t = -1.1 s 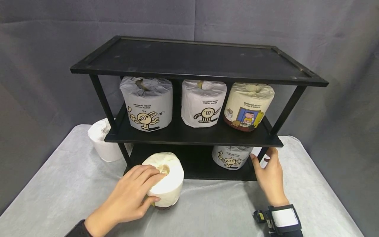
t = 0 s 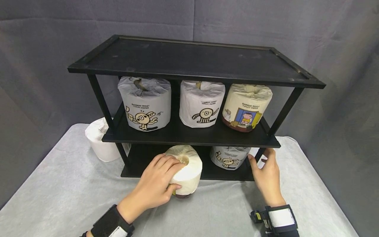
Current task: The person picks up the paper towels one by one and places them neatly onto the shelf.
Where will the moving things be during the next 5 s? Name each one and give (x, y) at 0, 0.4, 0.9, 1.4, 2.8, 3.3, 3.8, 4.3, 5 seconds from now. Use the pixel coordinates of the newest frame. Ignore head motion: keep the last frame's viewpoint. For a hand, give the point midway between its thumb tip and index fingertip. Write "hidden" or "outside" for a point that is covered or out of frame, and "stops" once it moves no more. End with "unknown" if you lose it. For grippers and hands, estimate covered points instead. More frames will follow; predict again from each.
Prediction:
cream-wrapped toilet paper roll with colorful cartoon: (183, 170) (187, 169) (188, 167) (190, 164) (196, 153) stops
left hand: (184, 172) (189, 170) (191, 167) (194, 162) (198, 150) (197, 152) (191, 151) (193, 150) (199, 148)

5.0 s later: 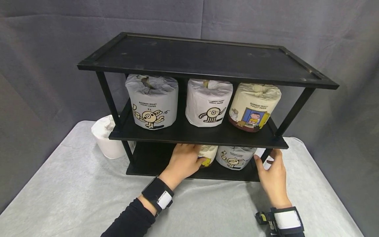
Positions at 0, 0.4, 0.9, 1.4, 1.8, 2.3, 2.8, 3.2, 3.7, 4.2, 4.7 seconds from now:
left hand: (204, 147) (205, 146) (204, 150) (201, 155) (191, 160) (180, 169) (169, 178) (156, 179) (134, 176) (121, 164) (118, 145)

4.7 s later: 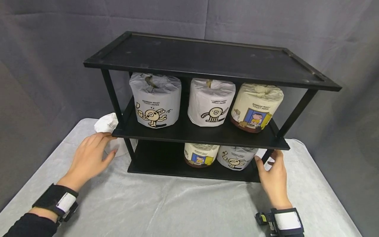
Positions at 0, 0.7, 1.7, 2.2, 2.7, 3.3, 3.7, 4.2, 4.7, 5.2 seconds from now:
white-wrapped toilet paper roll: (113, 135) (111, 135) (110, 135) (103, 136) (100, 146) (98, 155) (102, 165) (113, 169) (125, 171) (139, 171)
left hand: (120, 143) (122, 135) (121, 138) (111, 139) (108, 150) (103, 163) (106, 172) (116, 177) (127, 178) (142, 179)

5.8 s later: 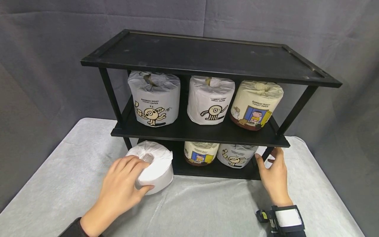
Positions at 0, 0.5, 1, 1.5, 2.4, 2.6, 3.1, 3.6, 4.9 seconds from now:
white-wrapped toilet paper roll: (150, 167) (155, 164) (157, 160) (156, 158) (157, 159) (157, 159) (158, 159) (157, 156) (161, 150)
left hand: (153, 173) (158, 169) (162, 162) (162, 159) (152, 156) (150, 155) (153, 155) (158, 153) (167, 146)

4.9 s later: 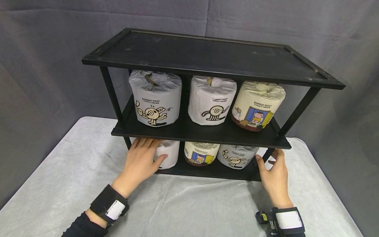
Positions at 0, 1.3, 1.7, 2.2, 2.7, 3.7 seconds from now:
left hand: (168, 145) (173, 136) (175, 133) (176, 134) (172, 139) (163, 142)

